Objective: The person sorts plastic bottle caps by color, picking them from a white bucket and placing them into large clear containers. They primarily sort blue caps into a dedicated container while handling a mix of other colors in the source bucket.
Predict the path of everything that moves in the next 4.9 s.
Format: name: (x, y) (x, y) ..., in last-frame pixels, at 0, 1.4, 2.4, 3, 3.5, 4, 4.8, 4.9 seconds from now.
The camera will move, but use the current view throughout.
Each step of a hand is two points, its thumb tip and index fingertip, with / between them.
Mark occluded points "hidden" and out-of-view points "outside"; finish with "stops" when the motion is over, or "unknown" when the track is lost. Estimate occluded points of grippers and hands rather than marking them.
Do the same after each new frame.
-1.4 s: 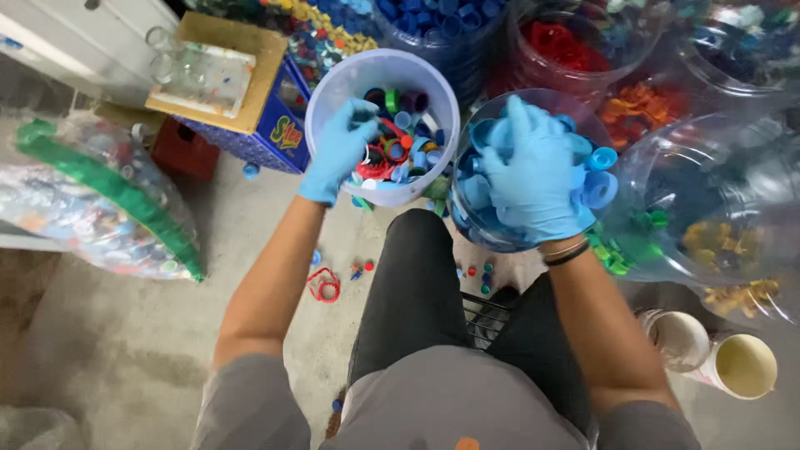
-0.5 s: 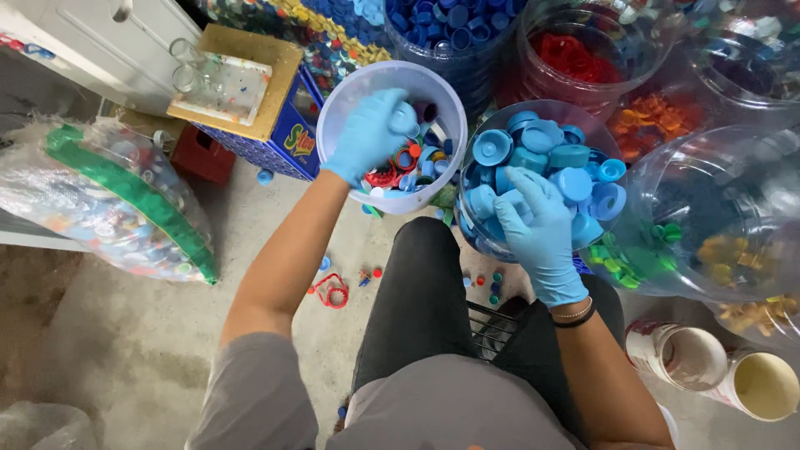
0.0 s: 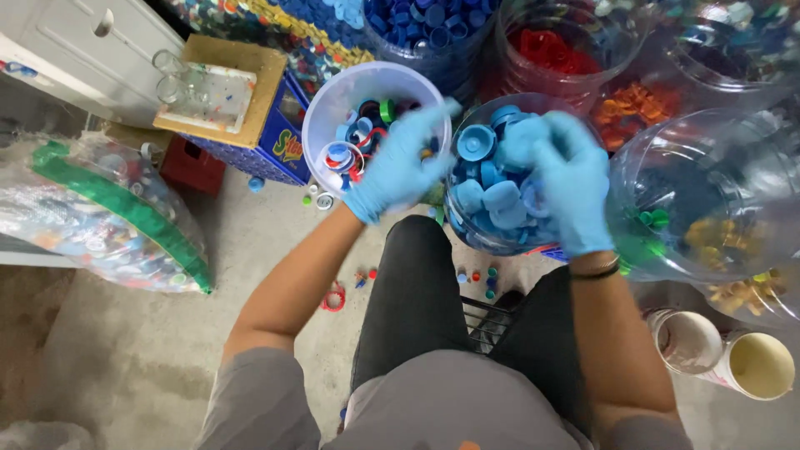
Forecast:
large light blue cap: (522, 141) (548, 141) stops
large pale blue cap: hidden (463, 162) (550, 179) stops
red plastic ring with handle: (385, 150) (385, 150) (385, 150) (375, 154) (359, 123) (356, 131) (362, 117) (353, 115)
green cap: (386, 111) (386, 111) (386, 111) (386, 111) (386, 111) (386, 122) (414, 115) (412, 117)
left hand: (456, 155)/(455, 100) (461, 165)/(464, 140) (372, 162)/(380, 158) (371, 161)/(369, 145) (356, 115)/(360, 117) (349, 116)/(356, 124) (362, 114)/(355, 108) (347, 115)/(340, 105)
right hand: (534, 141)/(545, 114) (459, 182)/(468, 149) (559, 176)/(575, 153) (490, 165)/(498, 136) (415, 158)/(409, 135) (385, 131)/(388, 100) (399, 124)/(412, 94) (401, 124)/(412, 95)

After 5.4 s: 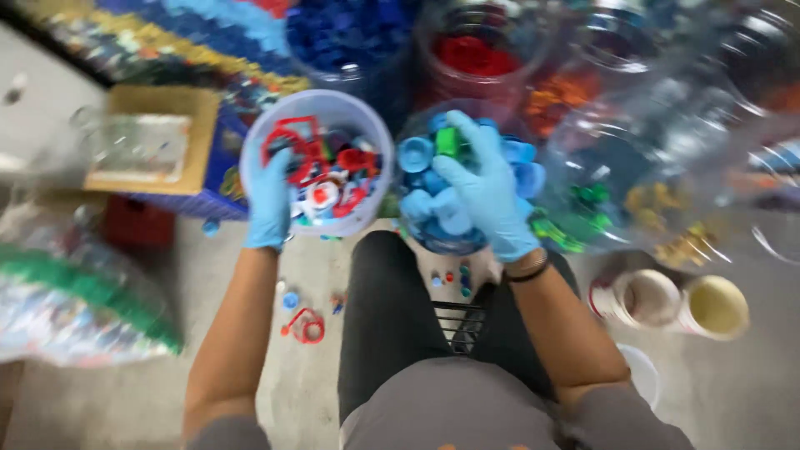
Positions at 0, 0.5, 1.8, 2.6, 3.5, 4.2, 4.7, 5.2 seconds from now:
red plastic ring with handle: (291, 148) (300, 157) (463, 45) (463, 45) hidden hidden hidden hidden
red plastic bottle handle: (350, 200) (350, 200) (351, 205) (344, 165) (483, 46) (471, 51) hidden hidden
large red cap: (352, 160) (352, 160) hidden hidden (355, 163) (364, 149) (477, 17) (459, 39)
left hand: (294, 152)/(286, 141) (252, 145)/(295, 126) (371, 189)/(358, 192) (319, 147)/(325, 132) (351, 162)/(344, 157) (368, 150)/(361, 135) (323, 184)/(317, 187) (328, 187)/(321, 188)
right hand: (434, 160)/(451, 113) (631, 170)/(670, 130) (502, 87)/(505, 63) (395, 168)/(395, 132) (533, 29)/(524, 28) (376, 168)/(365, 113) (464, 34)/(467, 13) (443, 87)/(443, 58)

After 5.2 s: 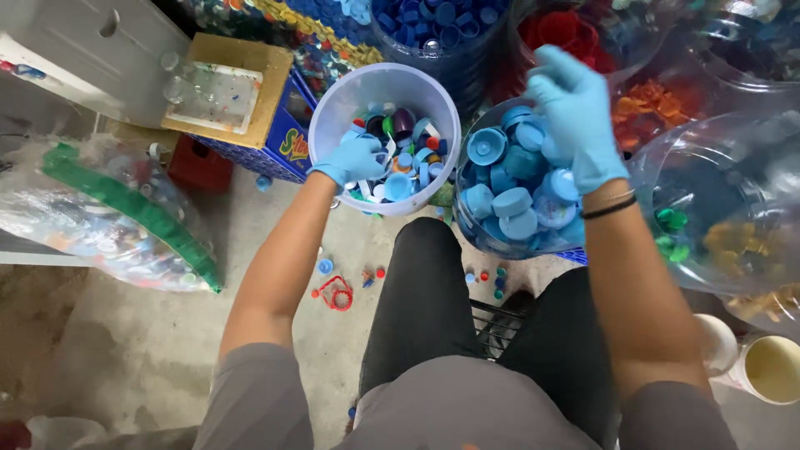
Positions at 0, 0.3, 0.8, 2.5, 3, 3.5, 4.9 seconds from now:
navy and white lid: hidden (383, 142) (389, 129) (482, 143) outside hidden hidden
left hand: (386, 165)/(379, 164) (378, 145)/(380, 137) (386, 126)/(386, 125) (449, 159)/(458, 142) (373, 149)/(372, 138) (375, 152)/(374, 141) (459, 167)/(462, 155)
right hand: (533, 80)/(539, 47) (429, 149)/(427, 113) (382, 150)/(384, 120) (462, 155)/(473, 116) outside outside (493, 188)/(507, 148)

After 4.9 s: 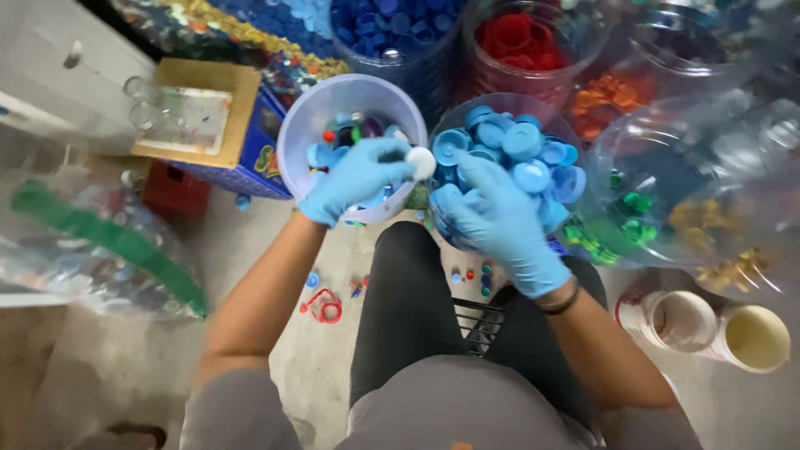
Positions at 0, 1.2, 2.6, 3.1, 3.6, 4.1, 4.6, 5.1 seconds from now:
large sky blue cap: hidden hidden (406, 158) (487, 154) (483, 161) (479, 168) stops
large sky blue cap: hidden hidden hidden (318, 161) (318, 161) (363, 156) (364, 166) (509, 128)
left hand: (414, 172)/(417, 160) (353, 168)/(342, 175) (407, 154)/(418, 142) (414, 131)/(420, 131) (382, 204)/(373, 185) (358, 154)/(359, 156) (363, 150)/(367, 141) (377, 135)/(372, 104)
right hand: (445, 189)/(453, 149) outside (412, 206)/(425, 134) (468, 169)/(473, 116) (459, 202)/(460, 143) (461, 200)/(467, 165) (417, 193)/(422, 157) (522, 138)/(517, 108)

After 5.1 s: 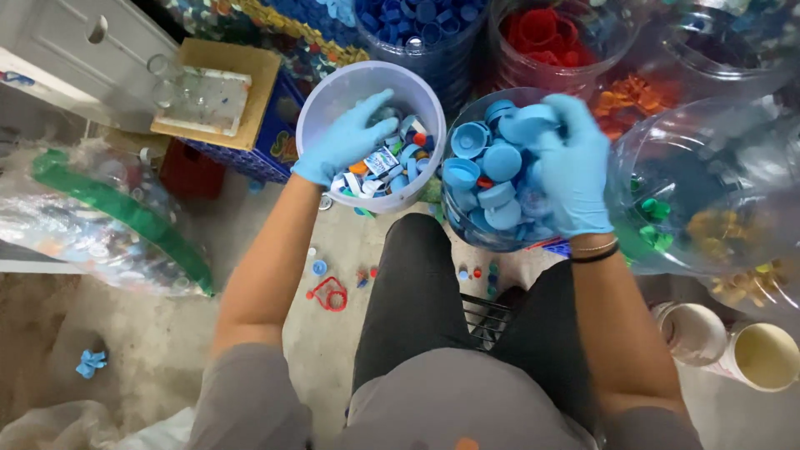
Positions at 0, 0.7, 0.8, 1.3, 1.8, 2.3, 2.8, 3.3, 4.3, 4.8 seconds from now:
large sky blue cap: (532, 122) (504, 133) stops
light blue cap: hidden hidden hidden hidden (472, 166) (533, 220) stops
small pale blue cap: hidden hidden hidden hidden hidden hidden (425, 153) (520, 184) (579, 183) (579, 183)
left hand: (397, 123)/(395, 91) (349, 126)/(349, 127) (349, 135)/(349, 135) (370, 129)/(373, 123) (454, 157)/(462, 136) (351, 175)/(347, 171) (436, 164)/(436, 120) (501, 227)/(518, 172) (365, 171)/(364, 161) (365, 168)/(361, 160)
right hand: (544, 133)/(541, 102) (502, 149)/(504, 117) (505, 148)/(504, 117) (484, 163)/(492, 136) (475, 175)/(490, 181) (538, 198)/(551, 199) (508, 205)/(525, 181) (514, 193)/(527, 160) (482, 195)/(481, 179) (480, 195)/(483, 188)

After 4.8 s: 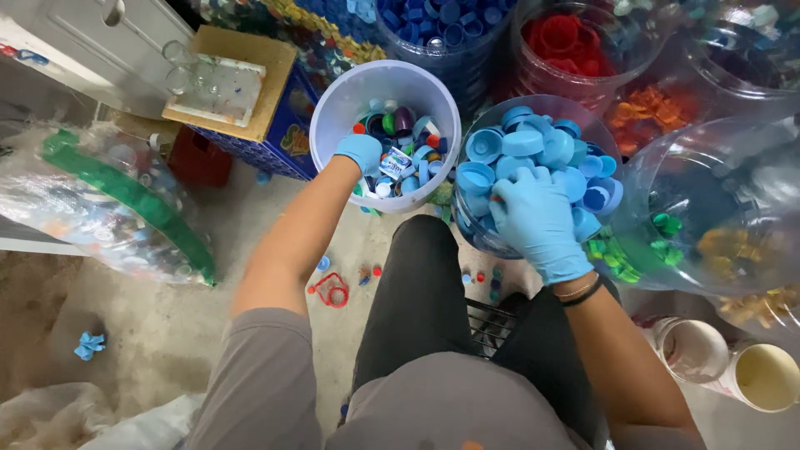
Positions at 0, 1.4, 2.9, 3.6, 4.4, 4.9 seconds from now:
orange cap: hidden (372, 141) outside hidden hidden hidden
left hand: (377, 169)/(372, 161) (368, 143)/(380, 141) (376, 147)/(385, 134) (394, 145)/(389, 137) (428, 175)/(431, 159) (384, 145)/(394, 123)
right hand: (495, 205)/(498, 198) (773, 46)/outside outside (592, 258)/(605, 233) (560, 270)/(566, 243) (526, 259)/(527, 233)

